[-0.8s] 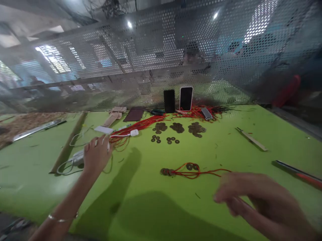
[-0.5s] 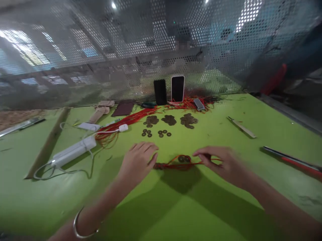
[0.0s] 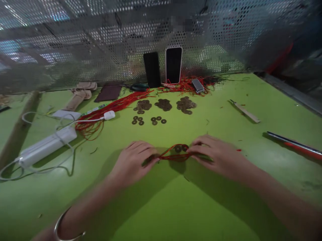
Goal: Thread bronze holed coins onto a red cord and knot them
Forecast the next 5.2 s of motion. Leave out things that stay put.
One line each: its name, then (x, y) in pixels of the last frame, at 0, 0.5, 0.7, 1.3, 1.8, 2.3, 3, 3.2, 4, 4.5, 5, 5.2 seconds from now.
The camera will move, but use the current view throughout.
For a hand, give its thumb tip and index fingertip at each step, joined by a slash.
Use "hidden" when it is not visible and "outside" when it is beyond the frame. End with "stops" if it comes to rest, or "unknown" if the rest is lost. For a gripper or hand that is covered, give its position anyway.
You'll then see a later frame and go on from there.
red cord with threaded bronze coins: (175, 156) (175, 159) (175, 161) (177, 157) (180, 152) (183, 152) (175, 156) (176, 155) (183, 153) (182, 156) (179, 157) (179, 156)
left hand: (158, 159)/(159, 154) (158, 161)/(162, 158) (158, 162)/(162, 158) (158, 160)/(165, 155) (159, 161)/(164, 157) (158, 161)/(164, 157) (157, 161)/(163, 158) (157, 161)/(163, 157) (156, 162)/(162, 157) (153, 163)/(161, 161) (151, 162)/(158, 163) (148, 160)/(156, 159)
right hand: (195, 156)/(187, 153) (198, 160)/(193, 159) (198, 166)/(192, 164) (196, 156)/(192, 154) (226, 126)/(224, 123) (233, 128)/(231, 125) (190, 153)/(183, 152) (193, 151)/(187, 152) (237, 141)/(234, 140) (222, 136)/(217, 134) (199, 143)/(197, 143) (214, 127)/(211, 128)

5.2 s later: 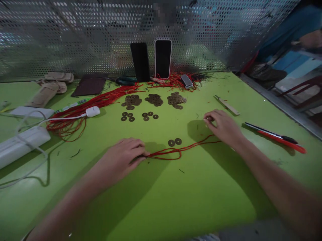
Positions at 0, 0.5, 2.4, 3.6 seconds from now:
red and black utility knife: (277, 137) (277, 137) (277, 137) outside
left hand: (142, 158)/(149, 156) (148, 158)/(157, 148) (258, 152)/(241, 136) outside
right hand: (203, 121)/(201, 122) (205, 121)/(200, 116) outside outside

